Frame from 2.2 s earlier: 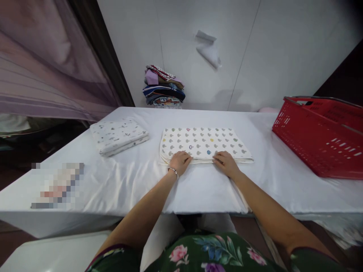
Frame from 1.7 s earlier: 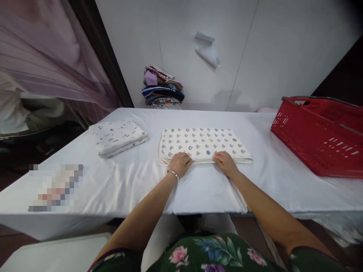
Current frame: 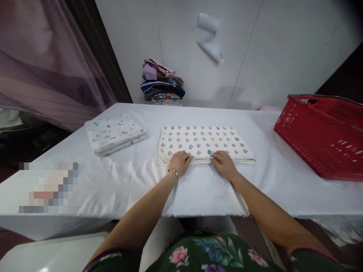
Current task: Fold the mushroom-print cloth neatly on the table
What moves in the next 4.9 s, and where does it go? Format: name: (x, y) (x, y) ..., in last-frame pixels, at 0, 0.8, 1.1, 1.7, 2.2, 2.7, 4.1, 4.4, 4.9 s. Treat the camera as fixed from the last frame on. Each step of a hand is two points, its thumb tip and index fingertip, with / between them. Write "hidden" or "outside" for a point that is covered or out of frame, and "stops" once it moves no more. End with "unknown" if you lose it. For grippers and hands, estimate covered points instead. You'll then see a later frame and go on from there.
left hand: (192, 156)/(190, 162) (192, 162)/(192, 162) (192, 161)/(190, 163) (178, 163)/(177, 162) (169, 161)/(171, 161) (166, 163)/(169, 161) (182, 158)/(180, 160) (178, 156)/(176, 160) (167, 153)/(164, 155)

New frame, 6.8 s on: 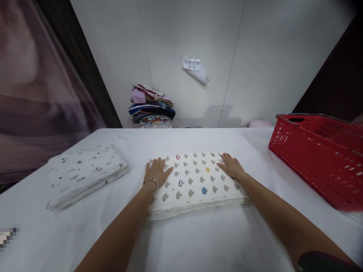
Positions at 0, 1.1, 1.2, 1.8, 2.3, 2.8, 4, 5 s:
mushroom-print cloth: (196, 180) (200, 179) (200, 178) (201, 181) (198, 186) (197, 189) (198, 190) (196, 192)
left hand: (171, 168)/(164, 160) (172, 169)/(165, 161) (172, 169)/(165, 161) (140, 189)/(141, 186) (139, 199)/(142, 200) (142, 199)/(143, 201) (145, 204)/(140, 211) (148, 207)/(139, 217)
right hand: (219, 164)/(220, 155) (189, 169)/(189, 159) (189, 169)/(189, 160) (199, 194)/(196, 187) (143, 213)/(146, 212) (148, 209)/(147, 211) (154, 205)/(154, 208) (151, 209)/(154, 213)

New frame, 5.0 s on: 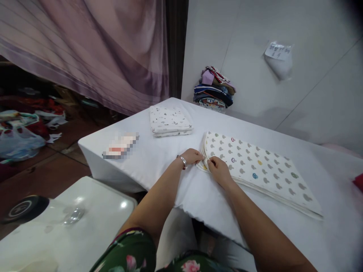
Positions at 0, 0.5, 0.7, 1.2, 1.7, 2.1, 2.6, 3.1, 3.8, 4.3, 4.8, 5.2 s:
right hand: (209, 161)/(209, 165) (212, 159)/(212, 164) (211, 160)/(211, 165) (211, 160)/(210, 164) (209, 162)/(207, 165) (212, 159)/(211, 161) (209, 163)/(206, 162) (206, 167)/(204, 165) (205, 168)/(203, 167) (226, 177)/(222, 170) (224, 172)/(221, 173) (225, 171)/(221, 172)

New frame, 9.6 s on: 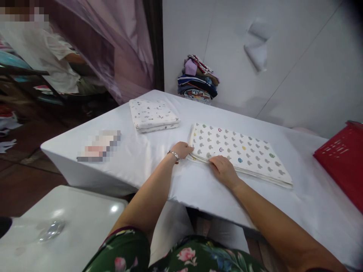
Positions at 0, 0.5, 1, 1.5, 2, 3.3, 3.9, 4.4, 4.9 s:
left hand: (193, 149)/(189, 154) (191, 147)/(189, 151) (191, 146)/(188, 144) (208, 162)/(209, 157) (207, 160)/(207, 158) stops
right hand: (212, 164)/(208, 162) (211, 162)/(206, 159) (209, 163)/(205, 162) (209, 160)/(209, 158) (246, 165)/(241, 164) (244, 170)/(238, 168) (244, 167)/(238, 167) stops

